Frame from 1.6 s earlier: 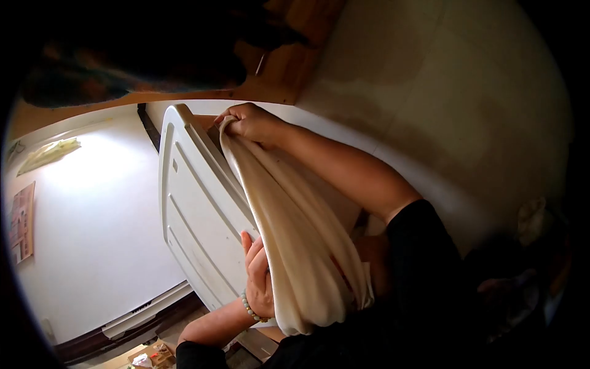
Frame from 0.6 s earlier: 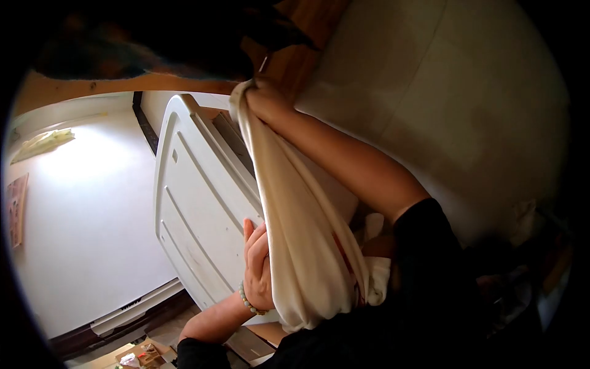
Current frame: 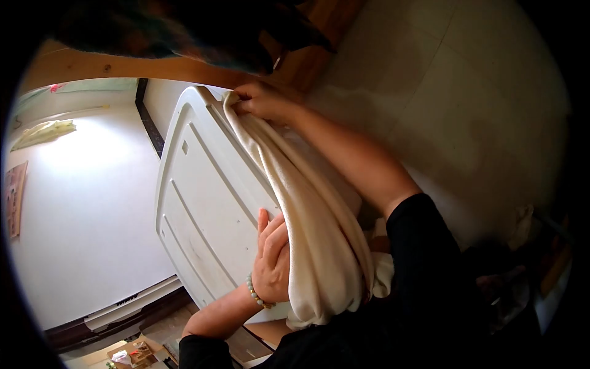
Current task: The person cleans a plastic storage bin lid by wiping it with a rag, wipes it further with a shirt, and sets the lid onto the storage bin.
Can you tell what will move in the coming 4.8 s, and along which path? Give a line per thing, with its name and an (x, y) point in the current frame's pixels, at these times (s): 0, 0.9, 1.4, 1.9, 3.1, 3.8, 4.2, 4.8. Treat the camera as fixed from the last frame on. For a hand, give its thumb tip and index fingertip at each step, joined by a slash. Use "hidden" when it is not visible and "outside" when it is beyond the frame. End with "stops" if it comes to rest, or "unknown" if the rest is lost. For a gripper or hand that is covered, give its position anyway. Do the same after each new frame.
plastic storage bin with white lid: (217, 203) (218, 204) (224, 201) (224, 205) (224, 220) (216, 232) (216, 232) (220, 212)
cream shirt with cartoon print: (313, 226) (332, 226) (357, 264) (360, 252) (389, 244) (354, 291) (373, 238) (365, 258)
left hand: (312, 255)/(305, 227) (316, 253)/(310, 223) (319, 255)/(311, 225) (318, 258)/(311, 229) (311, 269)/(330, 258) (300, 206)/(320, 188) (369, 307)/(392, 292) (318, 259)/(313, 231)
right hand: (228, 108)/(226, 108) (253, 129)/(254, 134) (317, 221)/(309, 219) (335, 193)/(312, 184) (456, 132)/(421, 132) (387, 240)/(368, 210) (359, 165)/(355, 160) (311, 205)/(301, 192)

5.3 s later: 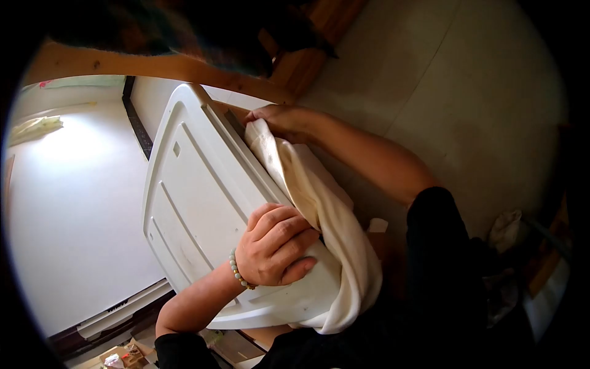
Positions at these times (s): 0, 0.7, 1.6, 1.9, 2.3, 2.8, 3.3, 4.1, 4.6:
plastic storage bin with white lid: (214, 210) (214, 207) (212, 205) (213, 209) (214, 204) (214, 213) (217, 248) (239, 221) (226, 236)
cream shirt with cartoon print: (327, 231) (362, 254) (316, 219) (316, 217) (354, 247) (304, 214) (350, 314) (265, 329) (205, 326)
left hand: (315, 256)/(313, 234) (312, 252)/(307, 226) (315, 249)/(309, 225) (308, 246)/(302, 223) (310, 240)/(284, 198) (301, 233)/(275, 178) (254, 231)/(265, 218) (185, 303)/(185, 292) (187, 305)/(184, 293)
right hand: (248, 121)/(239, 130) (310, 209)/(302, 189) (234, 111)/(223, 114) (254, 125)/(246, 127) (310, 213)/(291, 182) (230, 143)/(224, 120) (328, 299)/(317, 259) (277, 332)/(245, 318) (215, 328)/(201, 324)

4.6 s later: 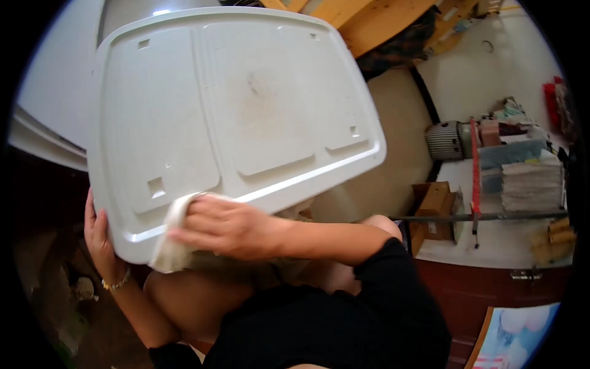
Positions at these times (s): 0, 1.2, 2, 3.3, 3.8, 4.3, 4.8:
plastic storage bin with white lid: (242, 120) (236, 106) (219, 101) (222, 100) (205, 97) (149, 102) (107, 139)
cream shirt with cartoon print: (184, 235) (346, 141) (303, 137) (250, 141) (266, 161) (271, 149) (233, 130)
left hand: (100, 210)/(97, 184) (115, 214)/(91, 183) (115, 219)/(91, 185) (115, 223)/(91, 193) (111, 219)/(91, 190) (110, 217)/(89, 192) (104, 218)/(83, 194)
right hand: (213, 236)/(187, 223) (323, 64)/(335, 46) (247, 86)/(244, 52) (284, 20)/(293, 13) (327, 37)/(338, 38) (260, 17)/(257, 7) (143, 28)/(144, 20)

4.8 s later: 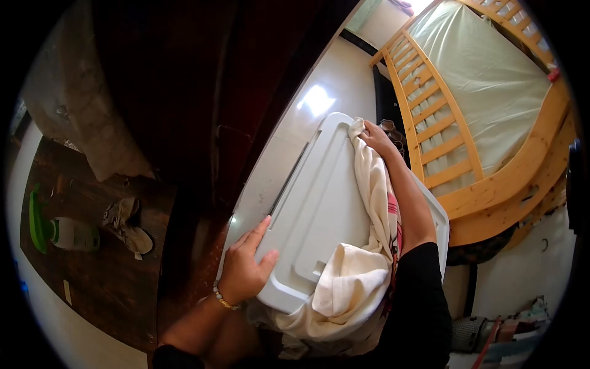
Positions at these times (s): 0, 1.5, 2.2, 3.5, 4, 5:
plastic storage bin with white lid: (336, 217) (368, 231) (370, 235) (370, 230) (366, 239) (371, 234)
cream shirt with cartoon print: (360, 258) (308, 329) (311, 286) (303, 326) (344, 282) (320, 330)
left hand: (273, 253)/(268, 218) (258, 246)/(268, 244) (265, 250)/(263, 242) (265, 252)/(266, 237) (271, 261)/(269, 239) (268, 258)/(266, 239)
right hand: (358, 133)/(358, 123) (320, 330)/(310, 312) (313, 216)/(326, 196) (320, 333)/(327, 309) (372, 197)/(381, 183) (327, 332)/(334, 313)

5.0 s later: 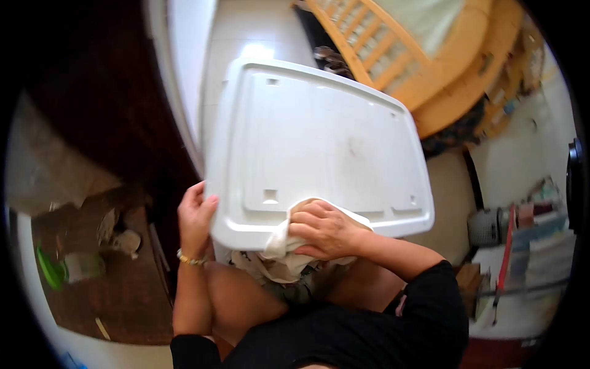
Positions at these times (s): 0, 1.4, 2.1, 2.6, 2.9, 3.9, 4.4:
plastic storage bin with white lid: (327, 148) (317, 153) (317, 153) (317, 153) (321, 156) (305, 174) (295, 173)
cream shirt with cartoon print: (290, 249) (378, 254) (182, 360) (90, 364) (85, 319) (99, 322) (110, 323)
left hand: (214, 196)/(211, 182) (367, 276)/(367, 269) outside unknown
right hand: (299, 249)/(296, 226) (418, 240)/(418, 224) (218, 308)/(184, 279) (141, 353)/(121, 349) (303, 258)/(294, 244) (431, 204)/(436, 196) (392, 139)/(400, 126)

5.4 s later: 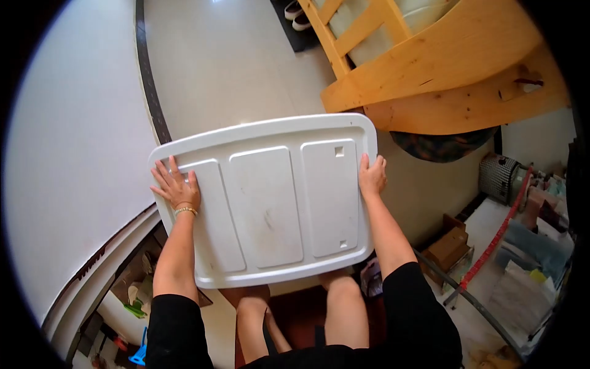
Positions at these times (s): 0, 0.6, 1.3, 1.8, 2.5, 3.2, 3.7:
plastic storage bin with white lid: (267, 203) (261, 195) (253, 224) (249, 215) (282, 194) (279, 159) (279, 159)
small grey-beige rag: (154, 264) (154, 264) (154, 264) (154, 264) (154, 264) (154, 264) (170, 272)
left hand: (190, 172)/(170, 156) (183, 174)/(168, 159) (300, 183)/(290, 165) (293, 165)/(280, 148) (199, 333)/(203, 335) outside outside
right hand: (363, 154)/(376, 158) (362, 161)/(373, 165) (334, 278)/(347, 267) (349, 262)/(359, 252) (327, 282)/(324, 278) (171, 294)/(157, 284) (175, 279)/(163, 274)

